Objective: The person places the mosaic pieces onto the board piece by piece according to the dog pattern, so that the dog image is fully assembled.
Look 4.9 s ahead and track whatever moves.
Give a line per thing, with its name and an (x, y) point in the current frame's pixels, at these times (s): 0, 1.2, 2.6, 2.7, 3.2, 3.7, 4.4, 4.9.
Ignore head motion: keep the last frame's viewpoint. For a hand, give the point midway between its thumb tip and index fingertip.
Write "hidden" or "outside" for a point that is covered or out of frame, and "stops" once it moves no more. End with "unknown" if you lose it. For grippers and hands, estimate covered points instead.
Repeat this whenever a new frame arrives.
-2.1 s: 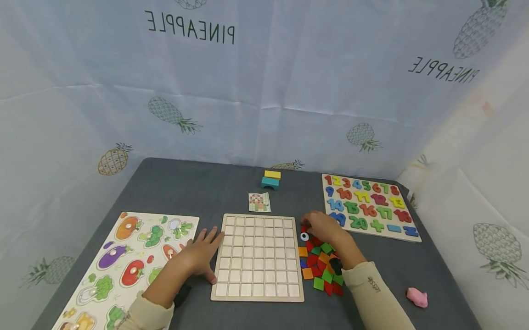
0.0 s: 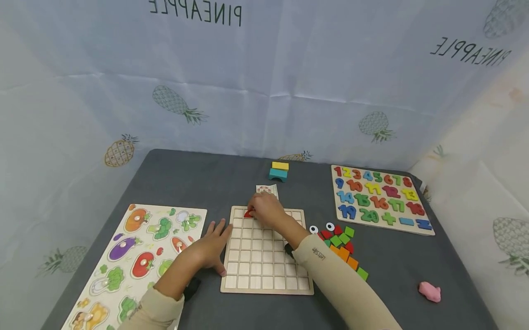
orange square tile: hidden (311, 244) (258, 213) stops
red quarter-circle tile: (326, 235) (326, 235) (326, 235) (326, 235) (326, 235) (326, 234) (324, 233) (294, 217)
right hand: (247, 214) (310, 243) (257, 213) (257, 214) (258, 216) (280, 217) (324, 238) (293, 219)

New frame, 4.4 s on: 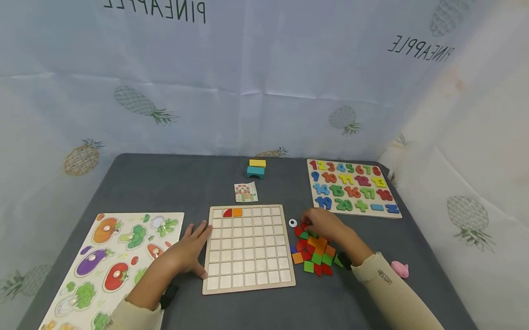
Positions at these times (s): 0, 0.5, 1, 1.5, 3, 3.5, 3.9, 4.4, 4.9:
red quarter-circle tile: (304, 225) (274, 213) (248, 212) stops
red quarter-circle tile: (298, 231) (298, 231) hidden hidden (295, 228) (236, 219) (217, 221) stops
right hand: (304, 230) (274, 215) (246, 212) (246, 218) (292, 233) (235, 219) (216, 219) (216, 222) (215, 224)

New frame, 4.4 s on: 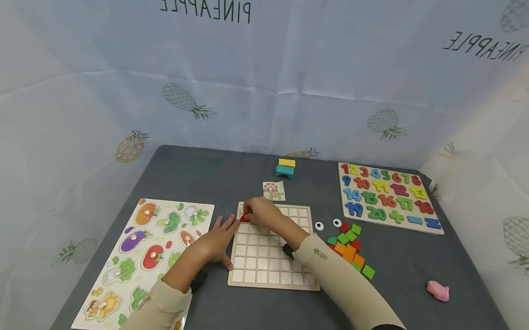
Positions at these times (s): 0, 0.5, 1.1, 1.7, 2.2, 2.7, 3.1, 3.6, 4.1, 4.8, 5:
green square tile: (334, 273) (334, 273) (334, 273) (334, 273) (334, 273) (334, 273) (334, 273) (330, 281) (251, 228) (242, 228) (242, 228)
right hand: (245, 218) (243, 219) (247, 227) (311, 233) (329, 244) (325, 261) (335, 278) (334, 285) (252, 229) (242, 226) (245, 229)

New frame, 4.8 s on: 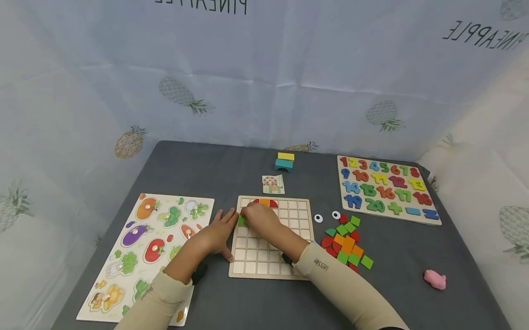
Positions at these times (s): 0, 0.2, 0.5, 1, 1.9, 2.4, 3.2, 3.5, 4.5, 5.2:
red quarter-circle tile: (343, 219) (343, 219) (343, 219) (342, 219) (339, 218) (294, 214) (241, 231) stops
right hand: (242, 220) (245, 223) (248, 227) (317, 222) (341, 224) (293, 215) (240, 230) (240, 229) (240, 234) (238, 236)

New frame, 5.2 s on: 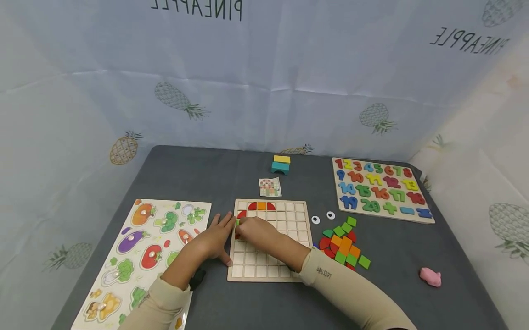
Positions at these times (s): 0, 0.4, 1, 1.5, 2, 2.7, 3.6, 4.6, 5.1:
round eye tile: (316, 220) (316, 220) (315, 219) (315, 219) (274, 214) (251, 215) stops
right hand: (237, 240) (277, 222) (314, 224) (314, 221) (272, 218) (249, 217) (248, 218) (327, 216) (320, 217)

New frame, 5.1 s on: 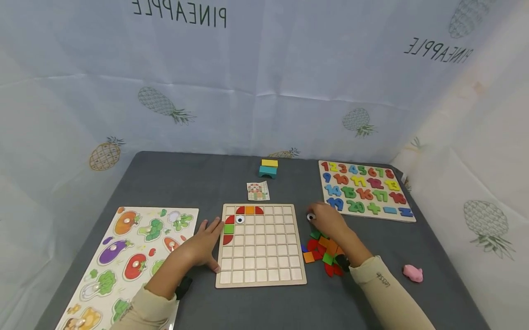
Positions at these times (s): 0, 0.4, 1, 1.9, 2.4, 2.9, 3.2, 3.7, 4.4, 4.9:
round eye tile: (311, 216) (281, 215) (261, 219) stops
red triangle tile: hidden hidden hidden hidden (316, 238) (313, 236) (287, 221) (250, 217) stops
right hand: (308, 219) (279, 215) (257, 221) (296, 223) (316, 245) (313, 243) (285, 225) (248, 220) (247, 222) (271, 227)

